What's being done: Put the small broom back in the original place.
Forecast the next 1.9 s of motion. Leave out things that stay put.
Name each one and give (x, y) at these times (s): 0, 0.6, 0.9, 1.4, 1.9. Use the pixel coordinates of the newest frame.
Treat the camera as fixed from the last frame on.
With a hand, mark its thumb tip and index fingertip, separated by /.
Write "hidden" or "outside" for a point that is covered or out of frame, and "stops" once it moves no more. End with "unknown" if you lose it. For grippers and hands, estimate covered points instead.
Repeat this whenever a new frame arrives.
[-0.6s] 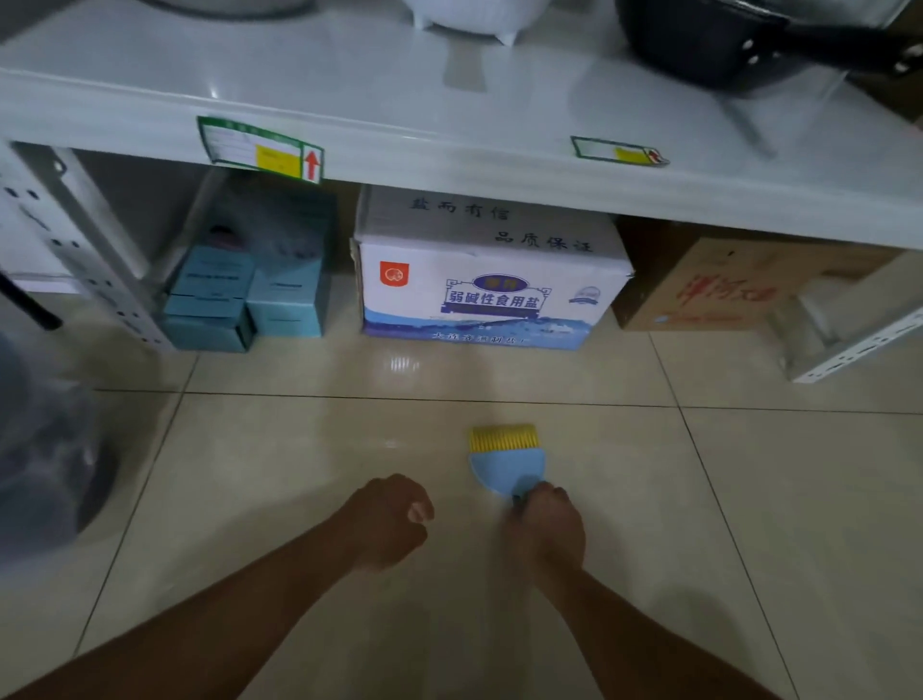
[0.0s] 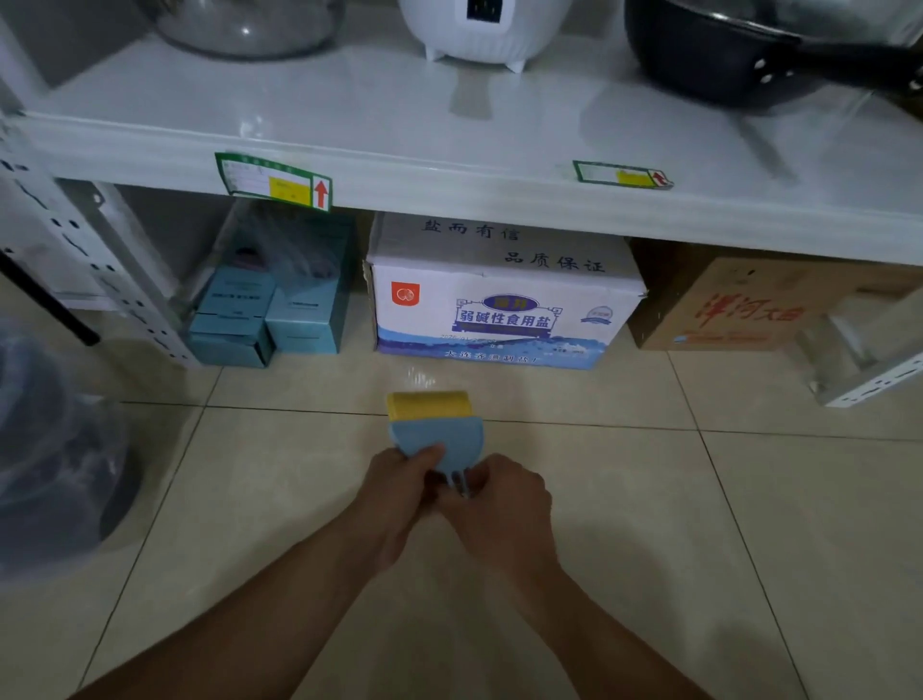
small blue hand broom with yellow bristles: (437, 433) outside hidden hidden hidden
left hand: (442, 452)/(452, 455) outside unknown
right hand: (440, 489)/(462, 495) outside unknown

